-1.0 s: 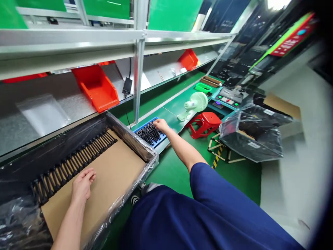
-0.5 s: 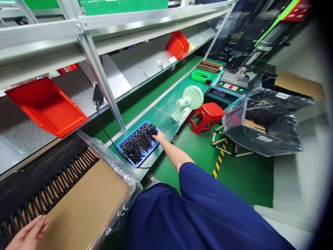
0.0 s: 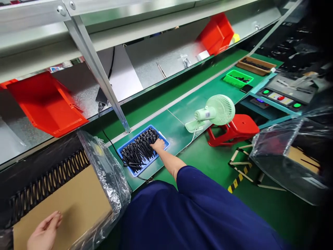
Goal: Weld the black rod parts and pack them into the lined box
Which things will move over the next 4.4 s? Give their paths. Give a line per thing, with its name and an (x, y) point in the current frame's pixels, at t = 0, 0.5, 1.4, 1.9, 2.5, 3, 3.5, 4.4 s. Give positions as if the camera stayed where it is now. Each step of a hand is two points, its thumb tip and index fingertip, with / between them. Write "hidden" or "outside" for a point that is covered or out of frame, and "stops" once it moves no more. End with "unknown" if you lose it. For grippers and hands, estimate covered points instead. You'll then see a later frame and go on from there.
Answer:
bunch of black rods: (153, 138) (152, 138) (148, 129) (90, 168) (77, 178) (73, 188) (80, 191) (85, 192)
single black rod: hidden hidden hidden hidden hidden (63, 178) (74, 168) (89, 155)
right hand: (151, 145)/(157, 140) (153, 141)/(156, 137) (124, 150)/(126, 147) (30, 237)/(32, 217) (28, 227)/(32, 220) (58, 180)/(59, 181) unknown

